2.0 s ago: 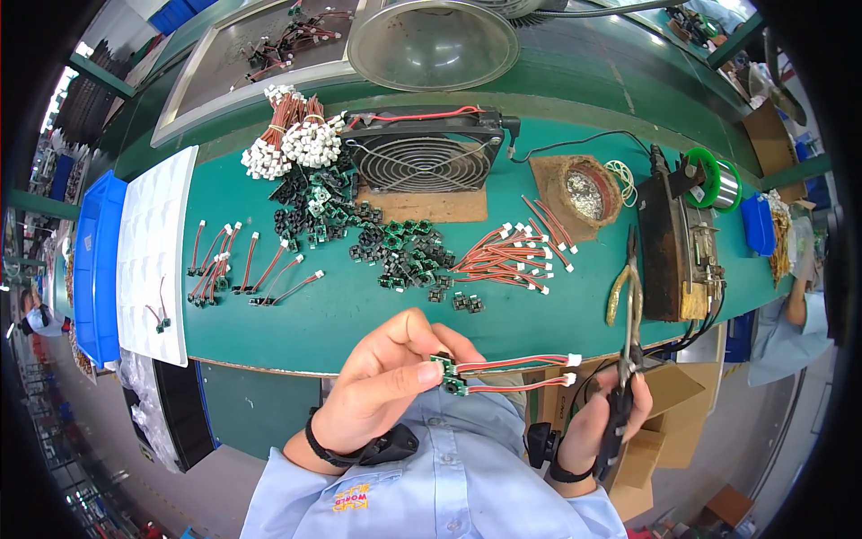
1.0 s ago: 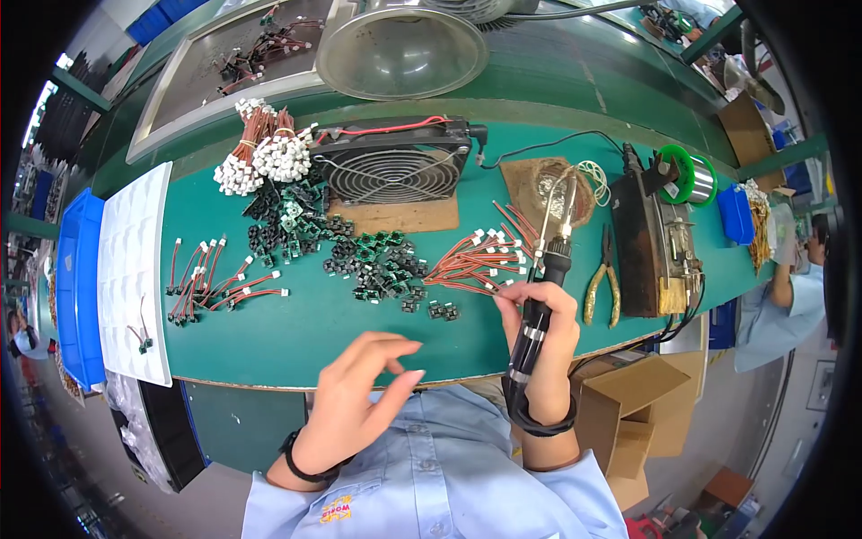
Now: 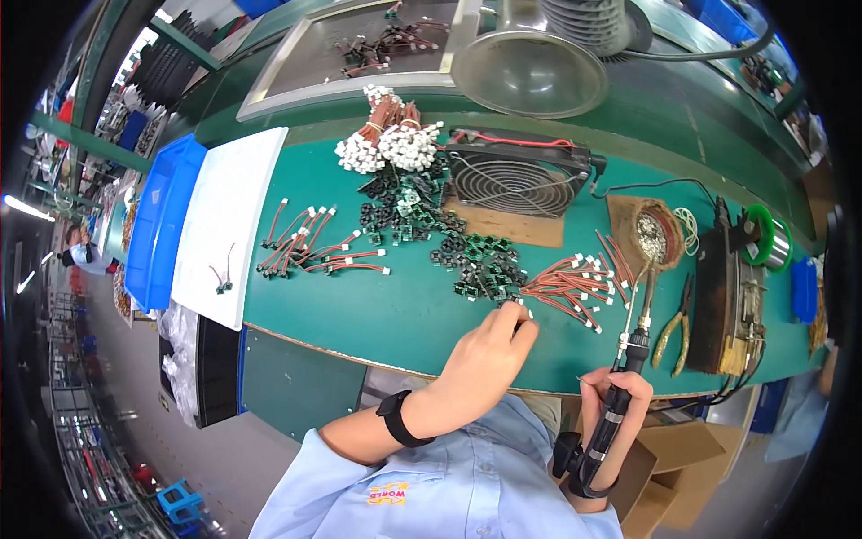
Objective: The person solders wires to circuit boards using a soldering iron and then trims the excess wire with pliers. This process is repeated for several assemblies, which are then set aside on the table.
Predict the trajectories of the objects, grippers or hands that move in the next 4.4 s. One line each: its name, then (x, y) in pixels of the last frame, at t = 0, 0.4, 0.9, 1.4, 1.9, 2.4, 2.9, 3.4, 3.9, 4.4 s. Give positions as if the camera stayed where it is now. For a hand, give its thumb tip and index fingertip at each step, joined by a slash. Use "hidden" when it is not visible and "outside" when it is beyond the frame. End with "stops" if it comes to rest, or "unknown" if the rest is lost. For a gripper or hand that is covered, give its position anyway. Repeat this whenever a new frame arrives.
black soldering iron with solder feed tube: (630, 364) (627, 365) (606, 354) (580, 352) (576, 355) (578, 353) stops
small green circuit board: (529, 347) (521, 368) (508, 397) (510, 406) (509, 402) (511, 402) (514, 401) (514, 403) (515, 403) (518, 409)
left hand: (527, 352)/(529, 332) (503, 398)/(520, 371) (503, 403)/(519, 386) (505, 399)/(519, 390) (497, 402)/(520, 385) (499, 401)/(521, 386) (502, 400)/(521, 385) (504, 401)/(521, 386) (504, 401)/(520, 385) (505, 411)/(519, 395)
right hand: (582, 389)/(612, 375) (575, 393)/(606, 382) (538, 408)/(594, 377) (520, 416)/(565, 384) (519, 416)/(563, 388) (522, 416)/(567, 389) (524, 415)/(569, 385) (525, 415)/(570, 384) (526, 414)/(571, 384) (537, 414)/(569, 382)

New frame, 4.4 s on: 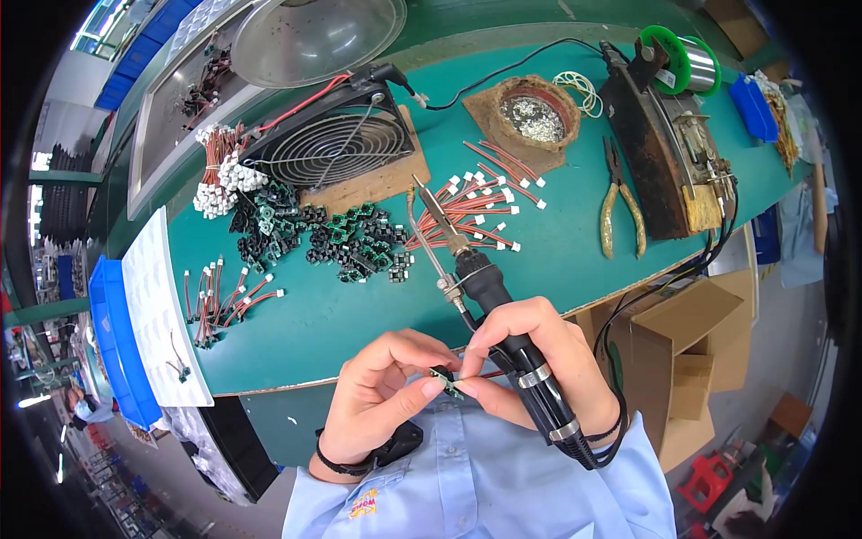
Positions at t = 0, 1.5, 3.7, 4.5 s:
black soldering iron with solder feed tube: (486, 290) (564, 255) (512, 379) (516, 384)
small green circuit board: (446, 381) (424, 359) (404, 312) (404, 313)
red and black lead with white plug: (488, 375) (481, 344) (436, 274) (436, 275)
left hand: (435, 387)/(440, 366) (406, 351)/(411, 340) (406, 318)/(397, 313) (405, 320)/(397, 313)
right hand: (467, 381)/(477, 336) (514, 343)/(552, 298) (504, 422)/(515, 385) (511, 421)/(515, 393)

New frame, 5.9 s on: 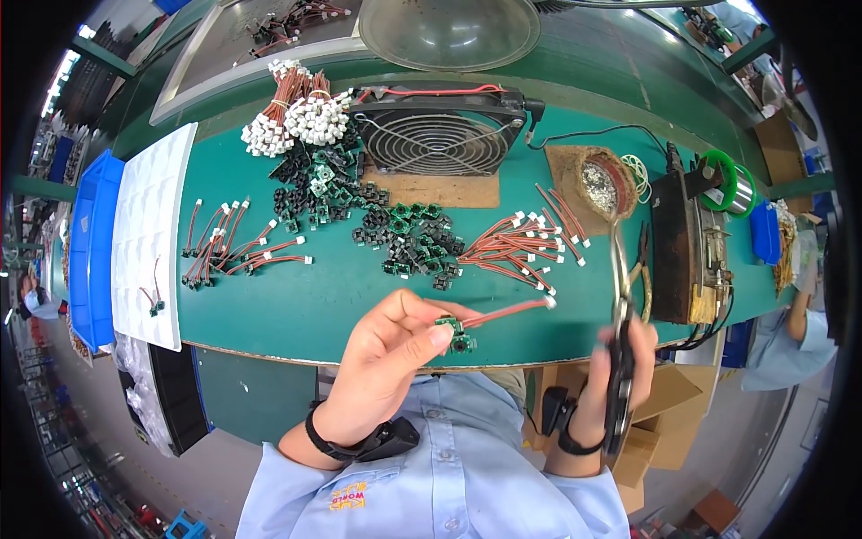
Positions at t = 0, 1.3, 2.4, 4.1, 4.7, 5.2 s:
black soldering iron with solder feed tube: (621, 344) (526, 413) (563, 260) (565, 314) (549, 319) (541, 324)
small green circuit board: (457, 336) (450, 326) (432, 357) (469, 360) (468, 368) (466, 372)
red and black lead with white plug: (508, 311) (495, 297) (472, 352) (508, 347) (501, 353) (494, 363)
red and black lead with white plug: hidden hidden (500, 269) (523, 381) (514, 391) (513, 399)
left hand: (442, 333)/(441, 327) (446, 332)/(435, 326) (429, 358)/(425, 350) (453, 353)/(465, 337) (460, 357)/(471, 352) (457, 366)/(477, 362)
right hand: (587, 352)/(623, 325) (505, 448)/(522, 429) (534, 281)/(541, 258) (495, 380)/(552, 354) (481, 393)/(537, 364) (478, 403)/(534, 375)

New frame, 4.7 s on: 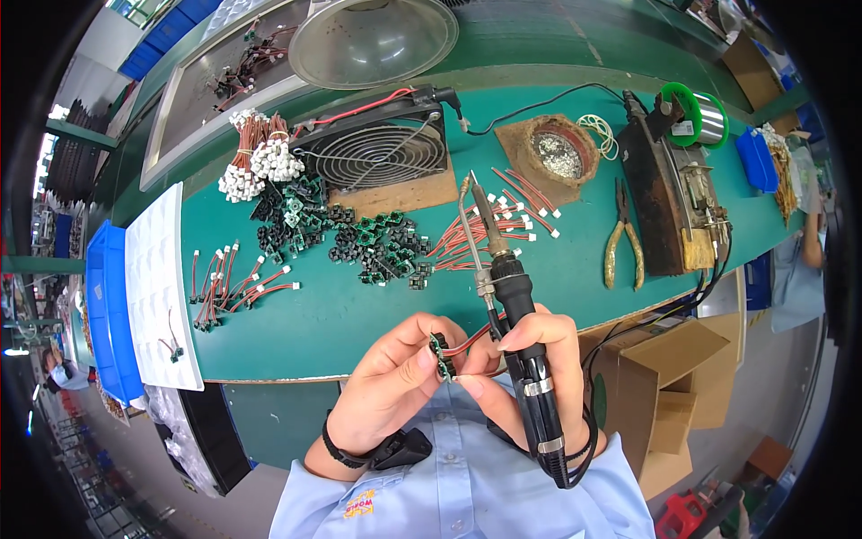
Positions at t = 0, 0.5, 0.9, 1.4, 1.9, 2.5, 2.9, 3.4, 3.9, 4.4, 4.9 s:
black soldering iron with solder feed tube: (515, 296) (504, 303) (510, 301) (507, 300) (504, 302) (506, 302) (505, 300) (504, 300) (521, 291) (603, 314) (526, 388)
small green circuit board: (442, 357) (440, 361) (441, 360) (440, 359) (440, 360) (441, 362) (441, 362) (444, 363) (444, 365) (421, 318) (417, 302)
red and black lead with white plug: (473, 338) (467, 349) (469, 348) (468, 348) (466, 350) (467, 352) (466, 350) (470, 352) (474, 324) (429, 287) (414, 274)
red and black lead with white plug: (492, 373) (486, 381) (491, 381) (490, 380) (490, 379) (493, 380) (493, 379) (496, 380) (507, 366) (475, 302) (456, 279)
left hand: (429, 347)/(446, 342) (426, 355)/(453, 351) (427, 357)/(449, 349) (427, 358)/(446, 347) (428, 359)/(445, 344) (431, 361)/(444, 345) (431, 360)/(443, 343) (437, 365)/(444, 346) (439, 374)/(438, 348) (422, 326)/(416, 311) (413, 311)/(407, 302)
right hand: (463, 381)/(506, 343) (457, 390)/(496, 353) (464, 389)/(500, 352) (462, 388)/(497, 351) (464, 388)/(503, 349) (465, 388)/(507, 350) (468, 386)/(497, 347) (472, 384)/(497, 346) (477, 387)/(510, 336) (541, 395)/(595, 319) (512, 428)/(530, 391)

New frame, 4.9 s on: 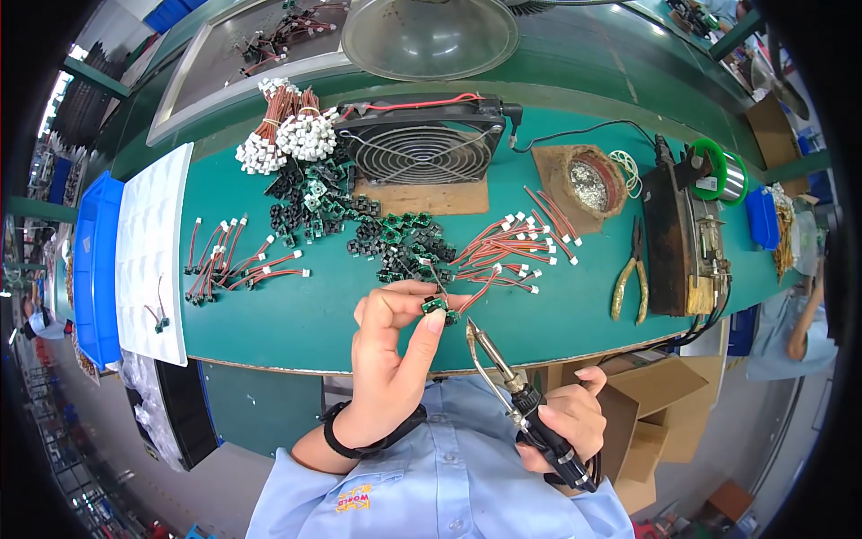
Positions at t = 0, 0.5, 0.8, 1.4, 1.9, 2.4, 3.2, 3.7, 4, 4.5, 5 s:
black soldering iron with solder feed tube: (529, 406) (529, 404) (529, 404) (529, 405) (530, 409) (533, 414) (540, 421) (618, 314) (541, 427) (531, 426) (616, 347)
small green circuit board: (439, 310) (444, 314) (443, 316) (444, 319) (444, 322) (445, 325) (448, 330) (439, 349) (439, 330) (443, 336) (446, 349)
red and black lead with white plug: (439, 282) (442, 287) (443, 287) (445, 290) (446, 292) (447, 292) (447, 290) (459, 320) (451, 297) (451, 302) (462, 316)
red and black lead with white plug: (481, 292) (485, 297) (485, 299) (489, 301) (493, 303) (495, 303) (499, 304) (511, 344) (501, 315) (502, 319) (513, 338)
right hand: (510, 442)/(535, 409) (511, 442)/(533, 410) (511, 442)/(535, 409) (512, 442)/(536, 410) (513, 446)/(536, 414) (513, 453)/(538, 418) (522, 461)/(547, 424) (591, 333)/(620, 305) (524, 467)/(553, 432) (508, 469)/(535, 438) (584, 371)/(618, 345)

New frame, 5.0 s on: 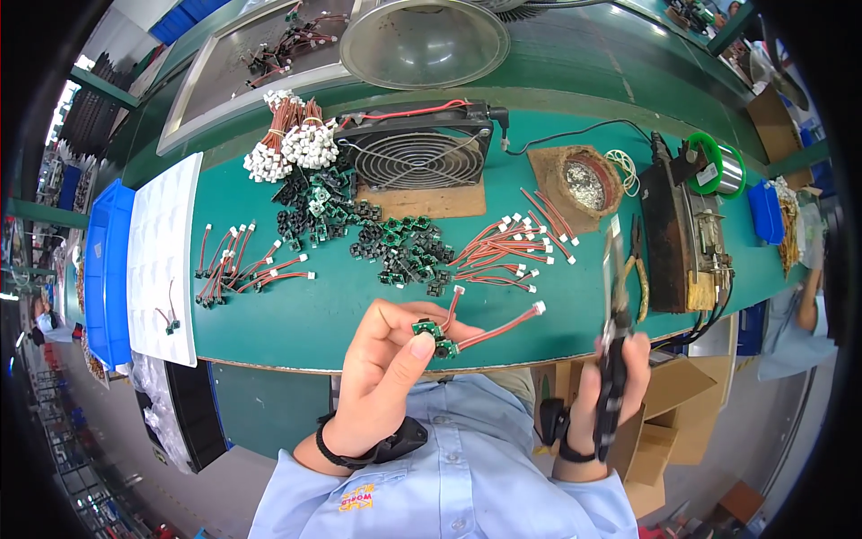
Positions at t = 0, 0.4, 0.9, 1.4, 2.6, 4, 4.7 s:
black soldering iron with solder feed tube: (614, 344) (611, 282) (609, 284) (579, 288) (553, 329) (530, 316) (504, 326)
small green circuit board: (434, 338) (441, 359) (442, 371) (252, 324) (246, 310) stops
red and black lead with white plug: (451, 309) (467, 329) (477, 335) (280, 308) (266, 294) stops
red and black lead with white plug: (501, 330) (515, 360) (518, 377) (288, 326) (273, 308) stops
red and black lead with white plug: hidden hidden hidden hidden (491, 371) (492, 392) (476, 400)
small green circuit board: hidden hidden hidden hidden (433, 289) (451, 382) (439, 395)
left hand: (427, 339)/(424, 334) (432, 356)/(430, 349) (433, 370)/(436, 358) (249, 324)/(250, 318) (479, 374)/(474, 366) (436, 372)/(446, 357) (421, 386)/(434, 372)
right hand: (582, 368)/(616, 341) (590, 294)/(617, 265) (587, 297)/(613, 271) (541, 307)/(554, 294) (501, 374)/(525, 361) (476, 392)/(524, 355) (451, 409)/(497, 371)

